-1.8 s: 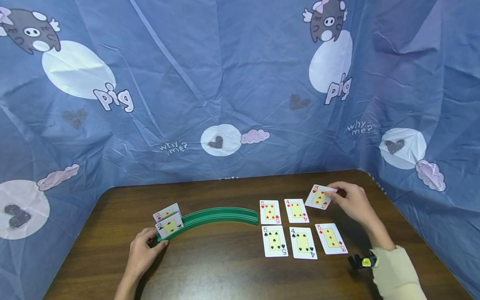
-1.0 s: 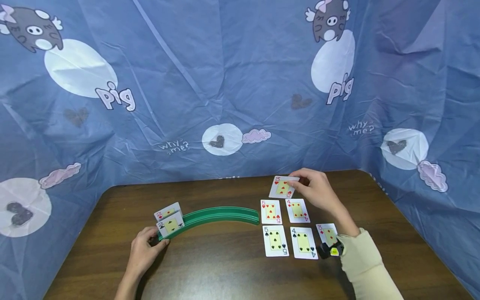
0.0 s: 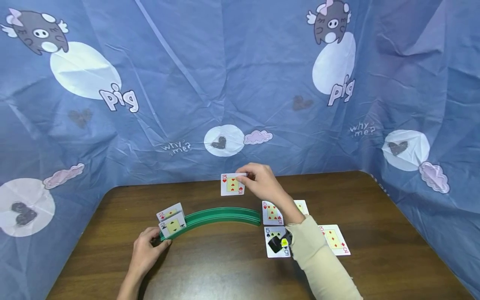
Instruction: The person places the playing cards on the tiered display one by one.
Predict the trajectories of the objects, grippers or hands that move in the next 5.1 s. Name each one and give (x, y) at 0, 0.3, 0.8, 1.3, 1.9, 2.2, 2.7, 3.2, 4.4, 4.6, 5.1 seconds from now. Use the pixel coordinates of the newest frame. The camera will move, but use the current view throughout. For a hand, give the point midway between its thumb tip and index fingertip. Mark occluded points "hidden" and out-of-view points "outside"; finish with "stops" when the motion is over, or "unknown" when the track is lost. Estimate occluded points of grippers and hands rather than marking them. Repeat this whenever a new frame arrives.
three of hearts playing card: (233, 184) (220, 188) (202, 197) (197, 203) stops
right hand: (234, 176) (221, 179) (205, 187) (200, 192) (198, 194) (198, 197) (199, 197) (212, 193) (264, 200) (275, 202) (298, 209)

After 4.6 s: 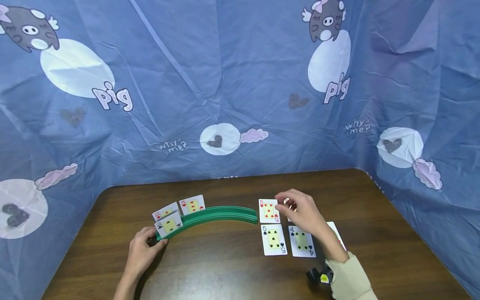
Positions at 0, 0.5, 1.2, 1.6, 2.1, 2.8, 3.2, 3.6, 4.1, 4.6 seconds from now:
right hand: (272, 201) (294, 207) (313, 222) (316, 230) (318, 236) (317, 237) (317, 235) (319, 228) (320, 230) (325, 225)

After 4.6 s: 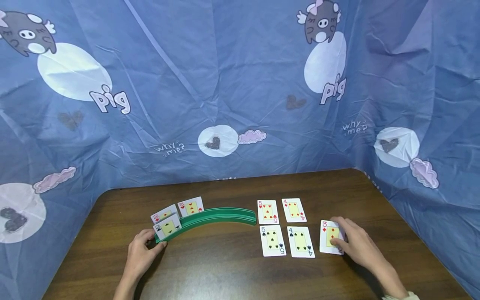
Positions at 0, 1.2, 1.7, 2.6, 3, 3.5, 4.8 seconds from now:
three of diamonds playing card: (331, 237) (321, 220) (291, 207) (246, 196) (229, 198) (212, 200) (193, 216)
right hand: (324, 226) (319, 211) (291, 199) (246, 188) (230, 188) (214, 191) (196, 205)

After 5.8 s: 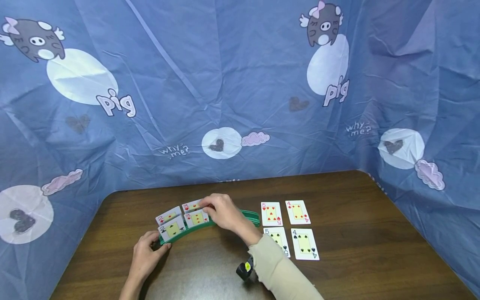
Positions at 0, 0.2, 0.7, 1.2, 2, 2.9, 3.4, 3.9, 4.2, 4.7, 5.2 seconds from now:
right hand: (200, 204) (203, 200) (221, 193) (245, 189) (280, 193) (289, 205) (287, 210) stops

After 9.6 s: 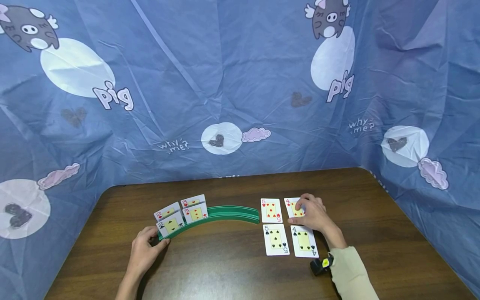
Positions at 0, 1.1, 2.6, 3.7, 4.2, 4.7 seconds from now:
four of diamonds playing card: (296, 209) (295, 209) (301, 206) (305, 209) (302, 203) (287, 193)
right hand: (288, 212) (288, 213) (290, 203) (304, 198) (302, 194) (286, 184)

